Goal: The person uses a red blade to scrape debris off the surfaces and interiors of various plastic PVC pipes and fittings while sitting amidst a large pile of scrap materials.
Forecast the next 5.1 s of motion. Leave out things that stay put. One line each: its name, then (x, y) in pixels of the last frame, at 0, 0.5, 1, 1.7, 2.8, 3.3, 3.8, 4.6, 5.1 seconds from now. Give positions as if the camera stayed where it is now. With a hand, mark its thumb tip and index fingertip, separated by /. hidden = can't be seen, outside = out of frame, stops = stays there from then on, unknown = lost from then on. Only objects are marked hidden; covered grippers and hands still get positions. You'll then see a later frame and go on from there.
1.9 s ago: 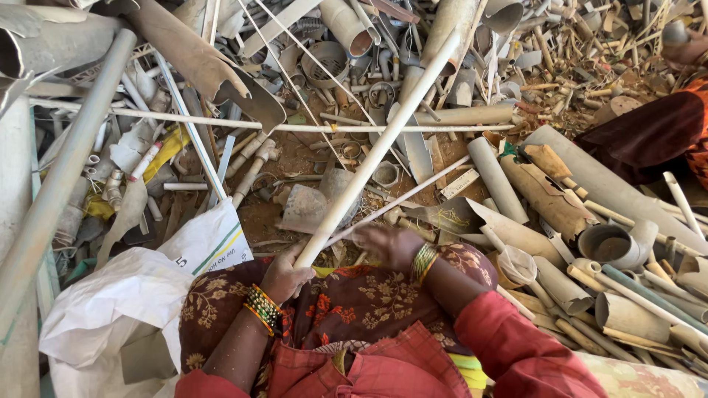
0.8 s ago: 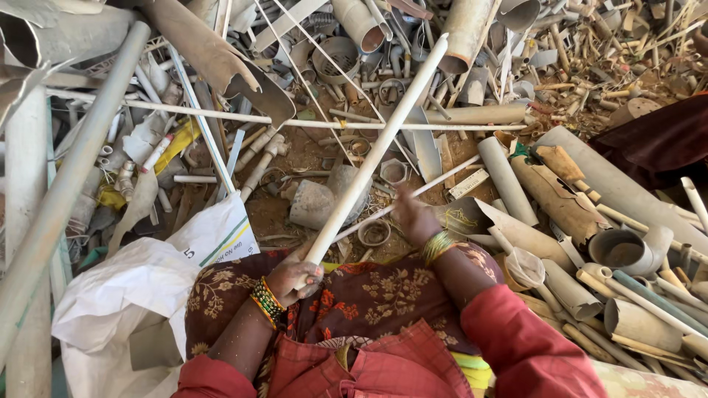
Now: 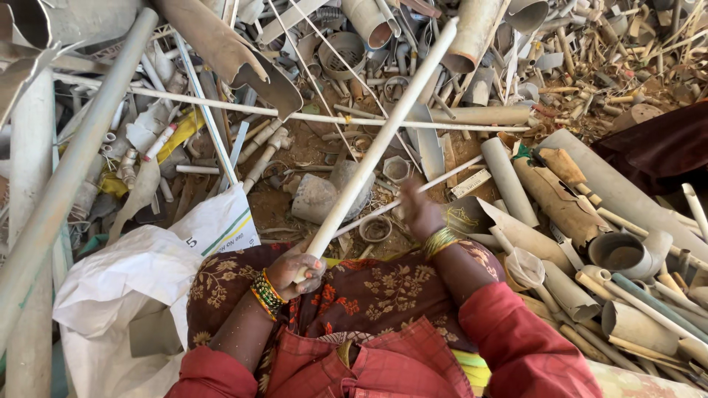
long white PVC pipe: (381, 144) (403, 171) (387, 175) (348, 152) (338, 145) (336, 147) (352, 145) (395, 199) (425, 189)
red blade with wooden handle: (407, 171) (428, 144) (402, 153) (368, 165) hidden (343, 198) (370, 188) (417, 172) (450, 170)
left hand: (317, 263)/(334, 231) (329, 268)/(343, 241) (334, 261)/(333, 239) (323, 259)/(318, 251) (318, 261)/(317, 261) (321, 263)/(319, 259) (325, 269)/(321, 264) (331, 285)/(317, 265) outside
right hand: (399, 211)/(398, 199) (409, 187)/(419, 169) (385, 234)/(376, 205) (380, 226)/(377, 205) (368, 237)/(358, 225) (373, 246)/(361, 230) (377, 254)/(376, 245) (396, 206)/(411, 183) (424, 194)/(441, 173)

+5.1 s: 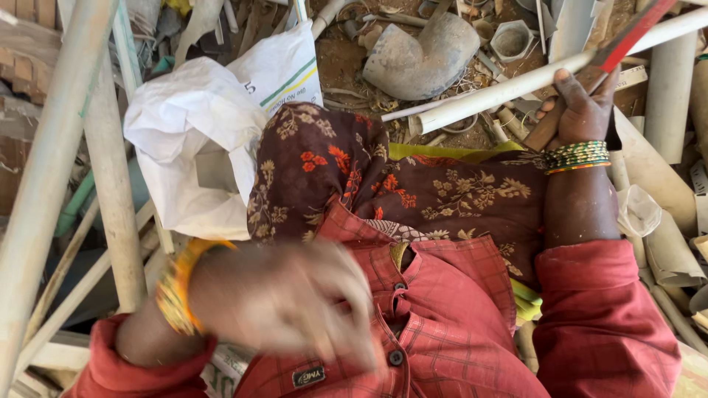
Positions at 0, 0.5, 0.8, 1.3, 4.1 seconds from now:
long white PVC pipe: (566, 69) (576, 65) (571, 72) (557, 72) (542, 87)
red blade with wooden handle: (623, 44) (618, 37) (610, 42) (586, 76) (575, 134)
left hand: (325, 348)/(342, 337) outside/(357, 397) outside outside outside
right hand: (562, 76)/(603, 48) (549, 77)/(583, 49) (540, 83)/(574, 59) (556, 87)/(584, 61) (560, 78)/(562, 79)

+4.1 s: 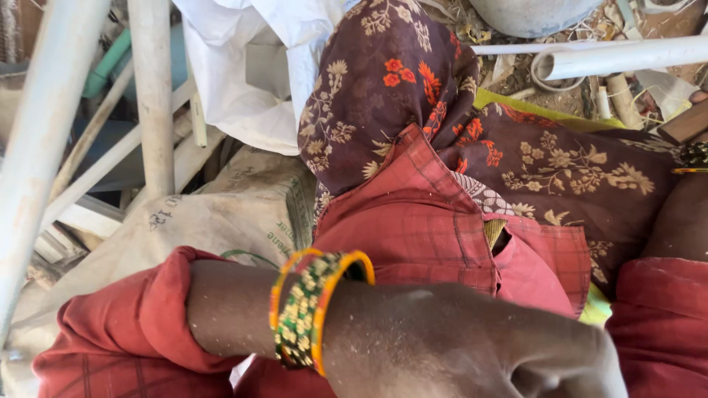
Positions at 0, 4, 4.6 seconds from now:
long white PVC pipe: (675, 52) hidden outside
red blade with wooden handle: (688, 122) hidden outside
left hand: outside outside/(562, 395) (407, 248)/(386, 225)

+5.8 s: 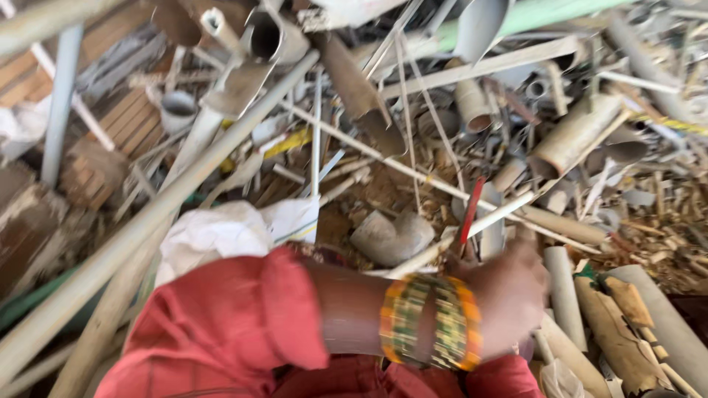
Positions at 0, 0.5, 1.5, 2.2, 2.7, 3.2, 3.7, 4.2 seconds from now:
long white PVC pipe: (462, 233) (466, 236) (466, 238) (464, 191) (470, 175) (478, 204) (484, 210) (491, 246)
red blade with wooden handle: (468, 219) (482, 216) (479, 218) (481, 207) (475, 198) (480, 233) hidden hidden
left hand: (490, 275)/(510, 261) (532, 397)/(538, 371) (407, 288)/(403, 258) (390, 267)/(393, 249) (382, 256)/(384, 238) (378, 256)/(381, 240) (379, 256)/(385, 243) (380, 263)/(389, 251)
right hand: (444, 245)/(453, 233) (450, 248)/(453, 236) (454, 248)/(462, 233) (474, 253)/(478, 242) (465, 261)/(461, 239) (468, 262)/(471, 251) (454, 279)/(455, 257) (444, 278)/(450, 267)

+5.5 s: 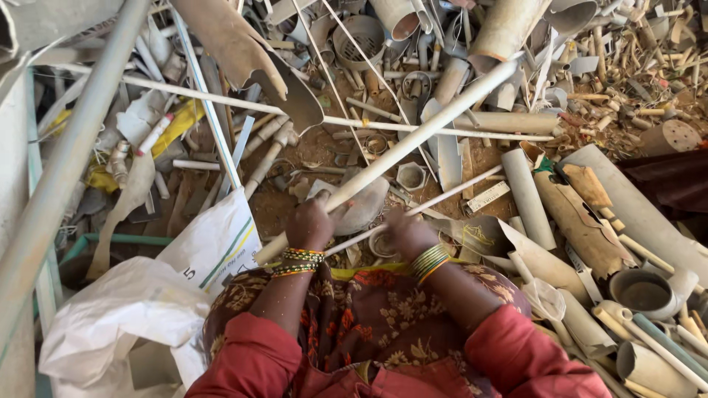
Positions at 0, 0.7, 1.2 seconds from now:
long white PVC pipe: (389, 158) (408, 176) (401, 180)
red blade with wooden handle: hidden (507, 126) (496, 156)
left hand: (352, 203)/(330, 200) (365, 213)/(357, 192) (366, 213)/(360, 191)
right hand: (399, 226)/(395, 209) (489, 168)/(502, 138) (475, 184)/(477, 168)

